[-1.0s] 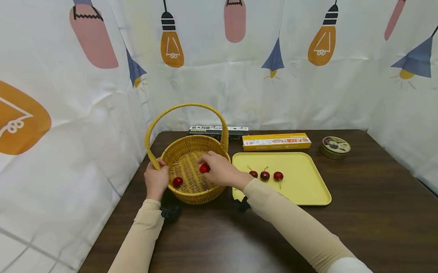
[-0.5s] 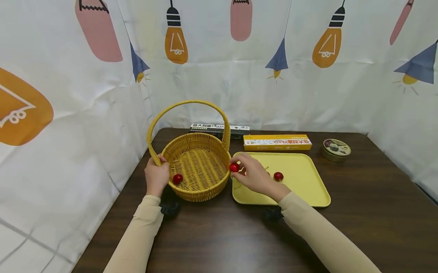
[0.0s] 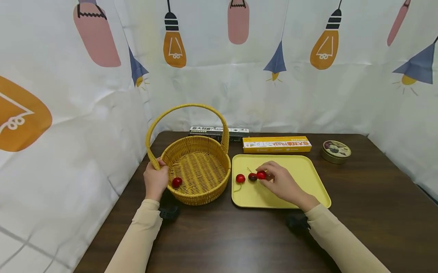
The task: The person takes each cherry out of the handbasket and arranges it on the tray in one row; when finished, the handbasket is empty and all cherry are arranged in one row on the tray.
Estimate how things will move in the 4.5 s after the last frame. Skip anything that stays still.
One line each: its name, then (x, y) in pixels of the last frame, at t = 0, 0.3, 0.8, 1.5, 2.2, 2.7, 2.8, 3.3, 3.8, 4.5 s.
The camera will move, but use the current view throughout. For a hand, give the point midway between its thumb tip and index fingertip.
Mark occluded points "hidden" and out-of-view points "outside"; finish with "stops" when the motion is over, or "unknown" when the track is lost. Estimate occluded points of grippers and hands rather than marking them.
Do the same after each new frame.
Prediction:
bright red cherry: (261, 175) (277, 165) (295, 166) (294, 176) (290, 179) stops
right hand: (252, 178) (269, 169) (287, 168) (288, 175) (283, 178) (284, 173) (283, 170) (240, 165) (186, 183) (175, 181)

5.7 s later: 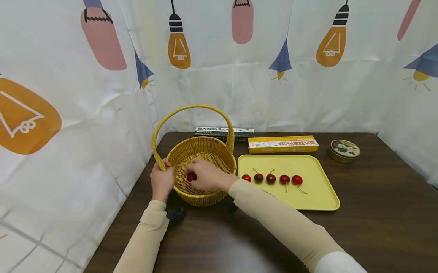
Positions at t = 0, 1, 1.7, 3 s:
dark red cherry: (192, 176) (237, 159) (277, 165) (317, 175)
right hand: (181, 180) (228, 160) (271, 166) (310, 174)

